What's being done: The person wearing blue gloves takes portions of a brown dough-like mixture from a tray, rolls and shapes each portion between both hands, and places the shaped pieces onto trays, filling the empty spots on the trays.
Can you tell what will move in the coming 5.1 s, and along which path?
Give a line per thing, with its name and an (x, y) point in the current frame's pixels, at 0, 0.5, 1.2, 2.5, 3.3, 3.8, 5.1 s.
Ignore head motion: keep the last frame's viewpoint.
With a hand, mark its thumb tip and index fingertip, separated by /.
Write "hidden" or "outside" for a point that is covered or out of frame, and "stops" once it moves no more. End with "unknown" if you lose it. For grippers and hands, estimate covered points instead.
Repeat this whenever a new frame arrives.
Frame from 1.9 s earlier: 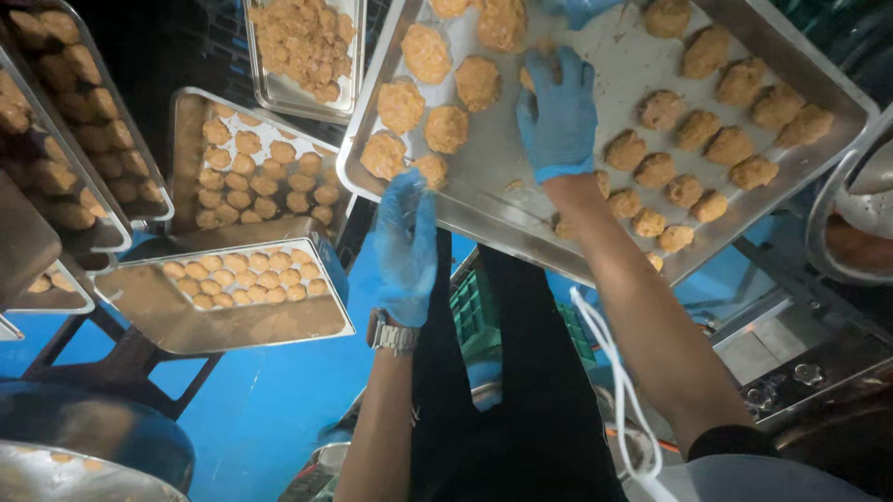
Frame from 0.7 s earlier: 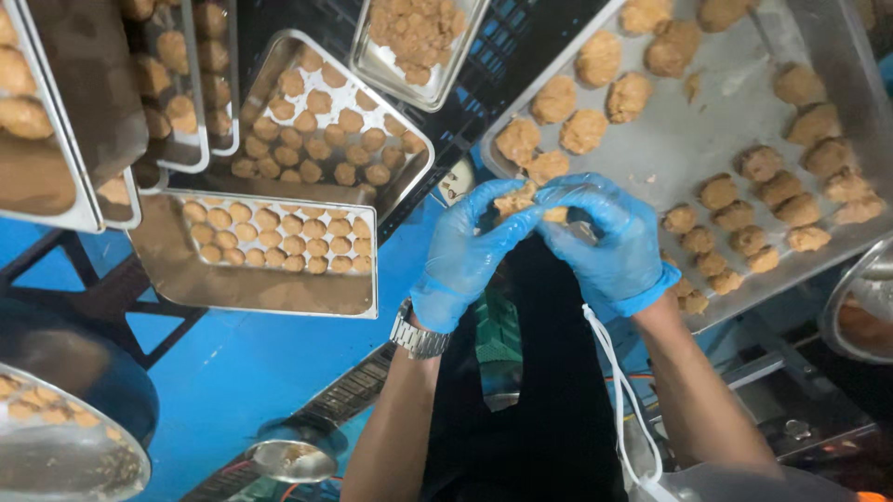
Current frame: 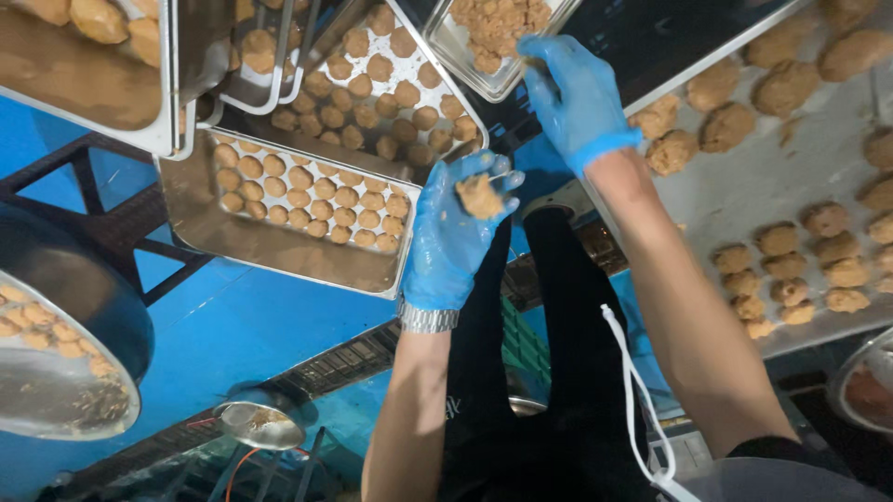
brown dough portion: (479, 197) (576, 212) (816, 192) stops
brown dough portion: (727, 125) (727, 125) (727, 125) (727, 254) (585, 239) (511, 218) (633, 252)
left hand: (436, 175)/(487, 163) (611, 266)/(597, 184) (689, 274)/(686, 208) (677, 259)/(668, 220) (584, 241)/(574, 212) (502, 217)/(506, 194) (660, 260)/(654, 245)
right hand: (527, 67)/(522, 38) (608, 203)/(593, 168) (857, 220)/outside (707, 265)/(740, 238) (591, 269)/(607, 226) (555, 218)/(562, 191) (741, 267)/(700, 217)

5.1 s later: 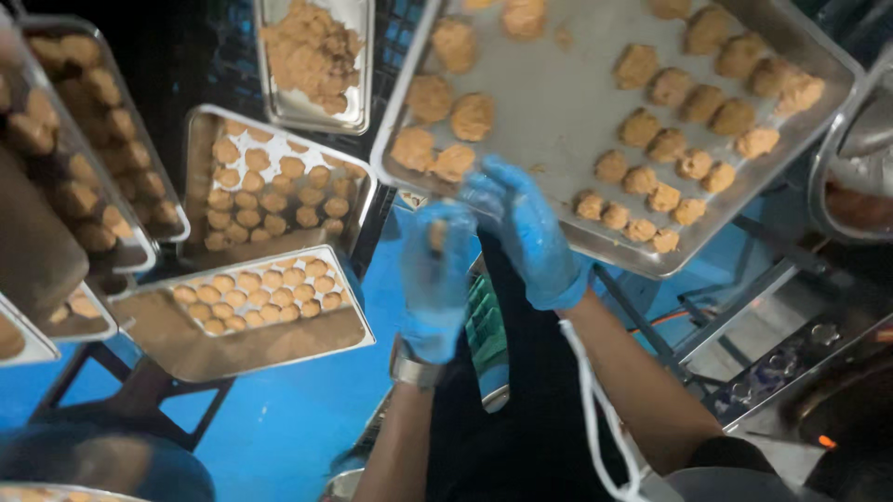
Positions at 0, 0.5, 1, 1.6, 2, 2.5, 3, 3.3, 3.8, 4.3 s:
brown dough portion: (438, 234) (636, 162) (599, 123) (602, 114) stops
brown dough portion: (472, 117) (472, 117) (472, 117) (458, 119) (541, 124) (464, 233) (394, 254) (370, 255) (283, 307) (324, 245)
left hand: (470, 227)/(464, 214) (558, 223)/(541, 175) (514, 186)/(498, 153) (419, 221)/(404, 202) (426, 213)/(401, 193) (444, 215)/(459, 196) (401, 258)/(395, 231) (378, 258)/(370, 233) (253, 303)/(272, 274) (278, 268)/(312, 213)
right hand: (519, 204)/(484, 169) (621, 166)/(643, 128) (581, 138)/(605, 84) (448, 127)/(450, 83) (529, 121)/(532, 93) (469, 259)/(465, 186) (405, 276)/(382, 239) (387, 262)/(375, 238) (252, 152)/(217, 133) (349, 274)/(324, 214)

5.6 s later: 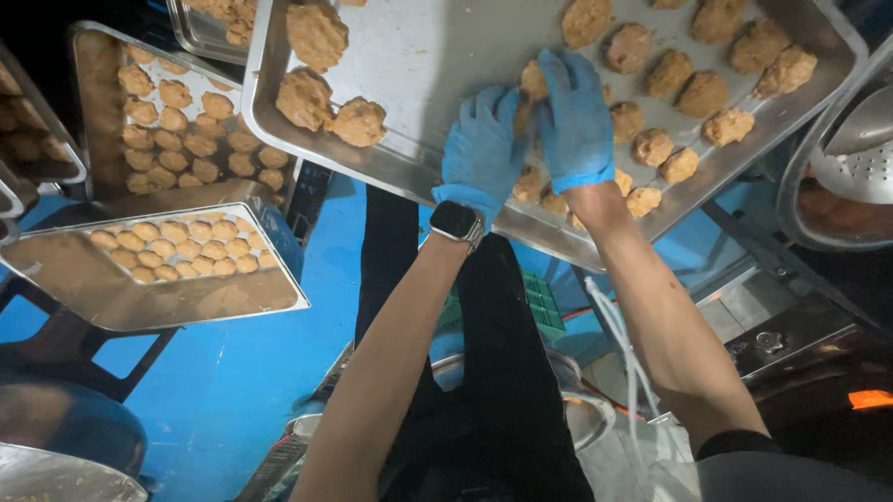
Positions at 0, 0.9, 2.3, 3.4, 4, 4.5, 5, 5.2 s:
brown dough portion: (360, 121) (360, 121) (330, 200) (153, 244) (192, 233) (462, 217) (464, 159) (471, 165)
left hand: (525, 134)/(515, 85) (433, 162)/(417, 131) (312, 189)/(338, 165) (105, 242)/(154, 223) (191, 242)/(208, 205) (278, 242)/(304, 198) (456, 166)/(449, 124) (465, 164)/(472, 127)
right hand: (538, 97)/(542, 37) (454, 156)/(475, 98) (326, 235)/(310, 161) (131, 194)/(133, 167) (182, 275)/(113, 210) (453, 223)/(463, 190) (457, 186)/(484, 144) (458, 168)/(481, 133)

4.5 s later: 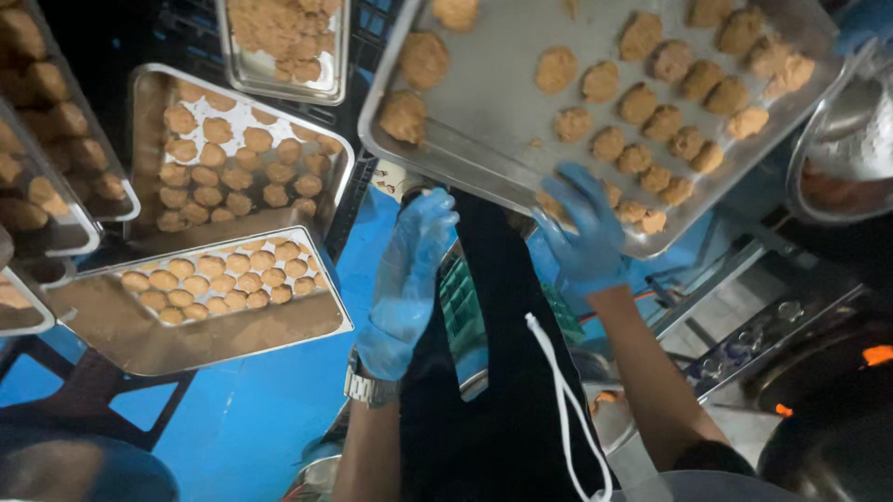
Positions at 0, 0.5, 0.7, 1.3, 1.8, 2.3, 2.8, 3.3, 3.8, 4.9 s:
brown dough portion: (554, 209) (539, 162) stops
brown dough portion: (455, 10) (455, 10) (455, 10) (455, 10) (486, 23) (452, 204) (395, 219) (286, 289) (302, 241) (532, 147)
left hand: (436, 231)/(447, 193) (532, 169)/(525, 133) (538, 167)/(541, 135) (430, 234)/(420, 221) (418, 221)/(403, 199) (450, 195)/(453, 173) (402, 226)/(394, 199) (263, 271)/(290, 256) (274, 247)/(311, 207) (489, 153)/(468, 118)
right hand: (543, 217)/(558, 184) (533, 187)/(557, 148) (535, 171)/(557, 137) (445, 39)/outside (469, 28)/outside (465, 222)/(450, 176) (419, 233)/(405, 205) (325, 162)/(303, 145) (352, 260)/(325, 193) (522, 162)/(548, 113)

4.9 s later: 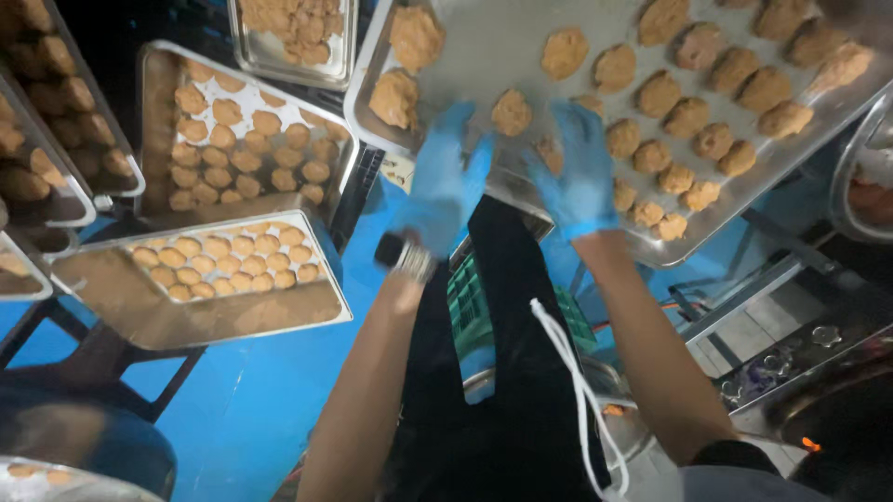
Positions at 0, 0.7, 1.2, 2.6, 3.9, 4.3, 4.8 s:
brown dough portion: (414, 36) (414, 36) (414, 36) (409, 39) (423, 168) (426, 166) (387, 153)
brown dough portion: (564, 52) (562, 53) (532, 89) stops
left hand: (485, 139)/(464, 101) (486, 139)/(474, 104) (496, 149)/(487, 106) (419, 207)/(415, 189) (393, 173)/(399, 141) (377, 183)/(377, 150) (312, 162)/(308, 133)
right hand: (522, 151)/(552, 97) (537, 92)/(553, 38) (518, 113)/(519, 68) (389, 61)/outside (412, 195)/(394, 146) (399, 188)/(391, 151) (334, 164)/(328, 131)

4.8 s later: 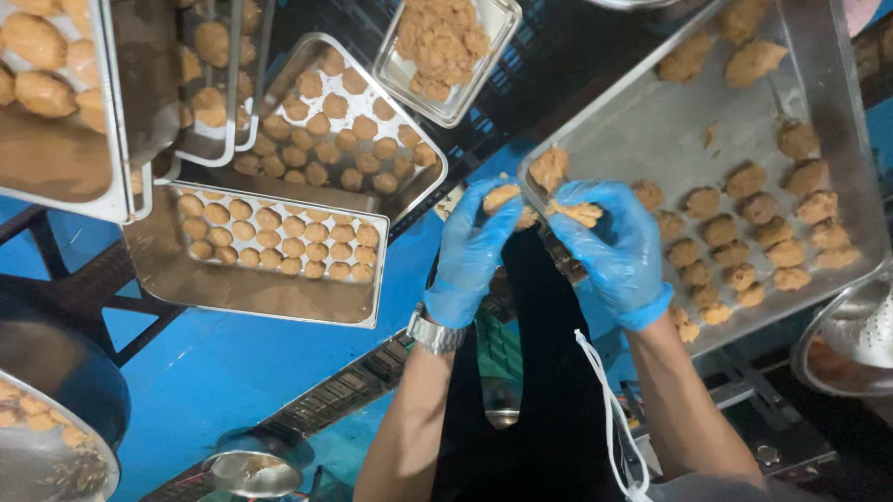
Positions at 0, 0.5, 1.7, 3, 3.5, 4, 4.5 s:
brown dough portion: (505, 204) (415, 212) (677, 173) stops
brown dough portion: (548, 169) (548, 169) (548, 169) hidden (568, 235) (573, 246) (535, 228)
left hand: (514, 205)/(509, 181) (357, 195)/(409, 178) (649, 239)/(634, 190) (507, 227)/(499, 202) (568, 222)/(572, 204) (571, 252)/(566, 226) (543, 245)/(539, 221)
right hand: (557, 219)/(568, 196) (473, 86)/(481, 39) (700, 209)/(730, 185) (552, 188)/(546, 174) (587, 263)/(609, 208) (589, 270)/(596, 231) (570, 255)/(570, 231)

